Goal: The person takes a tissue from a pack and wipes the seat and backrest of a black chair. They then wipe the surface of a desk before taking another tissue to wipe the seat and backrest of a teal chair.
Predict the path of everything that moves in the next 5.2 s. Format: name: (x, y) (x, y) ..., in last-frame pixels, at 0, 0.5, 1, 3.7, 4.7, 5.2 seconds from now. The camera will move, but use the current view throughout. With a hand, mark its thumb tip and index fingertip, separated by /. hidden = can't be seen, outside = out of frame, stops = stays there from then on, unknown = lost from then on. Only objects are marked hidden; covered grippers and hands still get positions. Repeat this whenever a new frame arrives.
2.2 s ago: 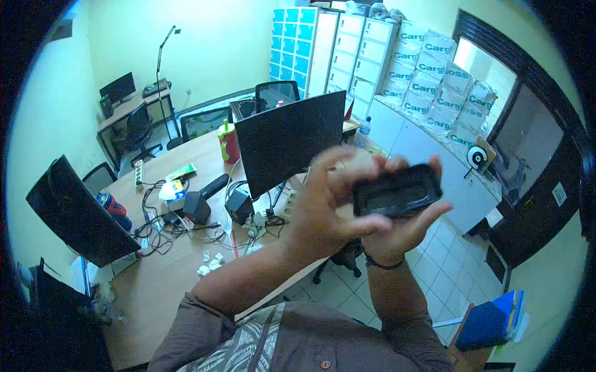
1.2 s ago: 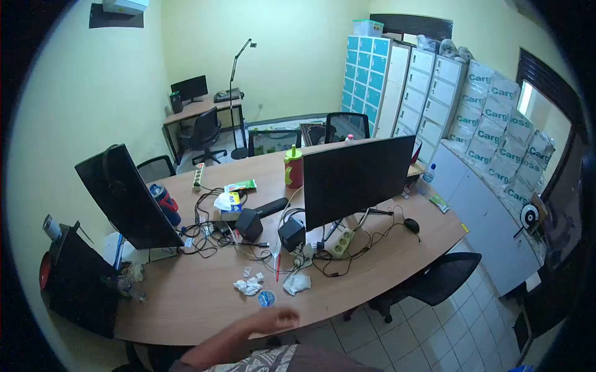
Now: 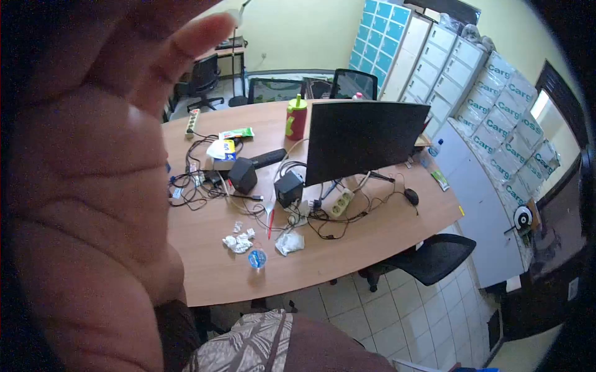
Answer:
right hand: (337, 295)/(339, 299) (352, 331)/(352, 334) (350, 344)/(349, 347) unknown

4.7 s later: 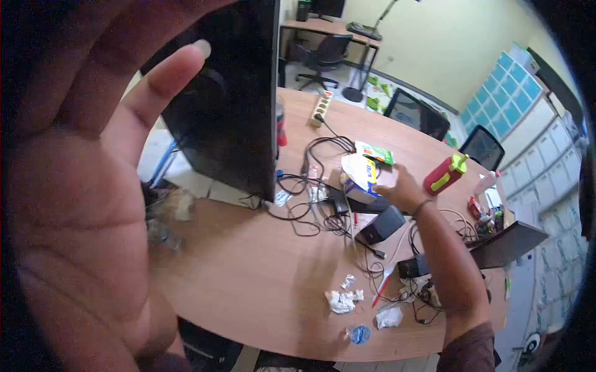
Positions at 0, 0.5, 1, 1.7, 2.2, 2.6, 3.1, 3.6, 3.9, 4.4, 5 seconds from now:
yellow and blue tissue pack: (360, 179) (354, 173) (360, 168) (386, 363) outside outside outside outside (511, 362) (534, 322) (537, 292)
white tissue: hidden hidden hidden outside outside outside outside outside (509, 366) (533, 325) (538, 294)
left hand: (220, 280)/(139, 86) (209, 193)/(163, 113) (240, 266)/(190, 155) outside/(395, 368) outside outside outside outside (510, 367)/(510, 363) (535, 327)/(534, 322) (540, 292)/(537, 289)
right hand: (376, 186)/(394, 166) (347, 184)/(371, 180) (357, 163)/(356, 171) outside outside unknown

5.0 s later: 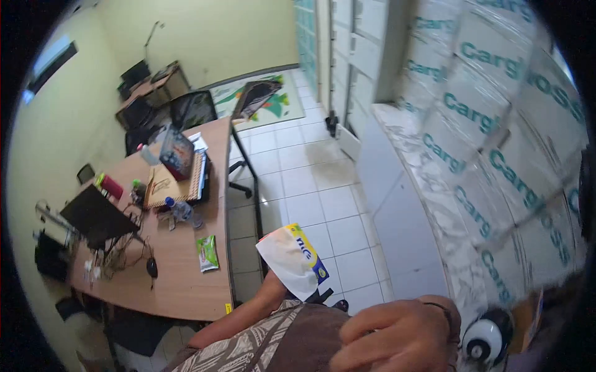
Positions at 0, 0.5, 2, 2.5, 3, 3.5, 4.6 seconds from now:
yellow and blue tissue pack: (295, 258) hidden (225, 79) (205, 74) (180, 81) (151, 95) (108, 126)
white tissue: (287, 264) hidden (231, 68) (217, 63) (192, 70) (163, 88) (130, 111)
right hand: outside (287, 158)/(272, 131) (238, 65)/(237, 66) (220, 56)/(217, 58) (187, 70)/(186, 72) (161, 84)/(161, 86) (129, 108)/(128, 107)

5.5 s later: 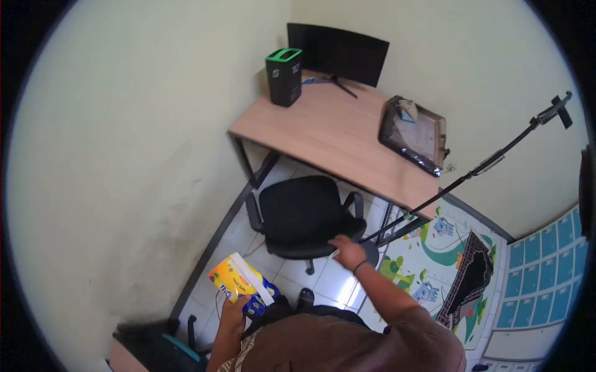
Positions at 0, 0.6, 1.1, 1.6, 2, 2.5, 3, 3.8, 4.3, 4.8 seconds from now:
yellow and blue tissue pack: (244, 285) (307, 218) (404, 180) stops
white tissue: (333, 302) (321, 265) (381, 196) (338, 236) (301, 179) (251, 218) (237, 202) (261, 159) (248, 181) (251, 187)
black mesh-back office chair: (304, 219) (295, 198) (303, 208) (294, 199) (283, 191) (278, 183) stops
left hand: (248, 295)/(246, 284) (302, 231)/(302, 221) (262, 229)/(242, 224) (248, 208)/(231, 205) (230, 190)/(232, 191) stops
right hand: (336, 255)/(330, 240) (321, 231)/(318, 225) (398, 182)/(393, 185) (346, 236)/(342, 233) (307, 180)/(303, 184) (252, 217)/(253, 218) (245, 203)/(249, 204) (258, 169)/(261, 168) (258, 188)/(258, 187) (258, 192)/(259, 192)

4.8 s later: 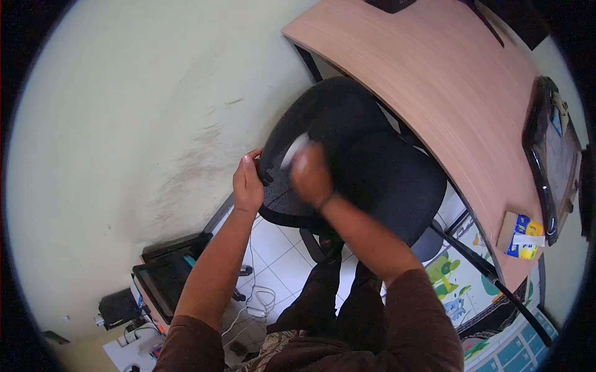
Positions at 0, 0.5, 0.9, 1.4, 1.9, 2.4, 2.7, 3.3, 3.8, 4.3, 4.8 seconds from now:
white tissue: (295, 151) (366, 120) (367, 142) (368, 143) (330, 152) (364, 140) (329, 190) (338, 212) (363, 149) (336, 189) (341, 242)
black mesh-back office chair: (347, 165) (349, 166) (349, 164) (347, 162) (347, 164) (348, 162) (348, 161) (339, 157) (329, 153) (318, 152) (323, 161)
right hand: (305, 163)/(307, 162) (355, 124)/(360, 122) (360, 148)/(365, 143) (360, 148)/(362, 146) (325, 162)/(328, 155) (361, 143)/(367, 141) (338, 174)/(340, 166) (343, 200)/(341, 199) (371, 154)/(377, 149) (347, 179)/(349, 169) (350, 233)/(344, 223)

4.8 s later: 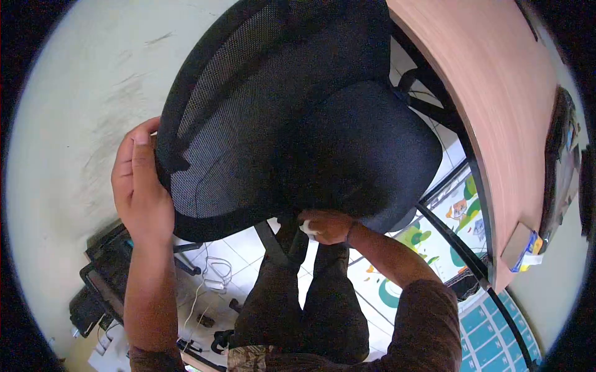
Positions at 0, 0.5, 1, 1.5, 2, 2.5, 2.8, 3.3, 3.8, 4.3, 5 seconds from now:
white tissue: (307, 228) (315, 219) (348, 216) (377, 196) (402, 173) (284, 155) (296, 201) (320, 246) (286, 253) (384, 232) (420, 168)
black mesh-back office chair: (293, 130) (323, 139) (329, 135) (319, 141) (323, 138) (320, 135) (309, 142) (304, 153) (315, 163) (265, 170) (282, 154)
left hand: (138, 130)/(164, 120) (134, 133)/(156, 122) (126, 133)/(146, 121) (120, 138)/(133, 123) (125, 136)/(146, 123) (127, 133)/(149, 120) (131, 134)/(153, 124) (143, 131)/(167, 122) (166, 130)/(169, 119) (135, 152)/(140, 136) (223, 224)/(191, 217)
right hand: (318, 215)/(311, 202) (332, 207)/(332, 189) (361, 216)/(358, 202) (375, 205)/(382, 192) (397, 177)/(408, 167) (296, 147)/(294, 136) (319, 191)/(316, 179) (331, 233)/(333, 227) (308, 233)/(303, 228) (397, 208)/(411, 204) (429, 181)/(433, 163)

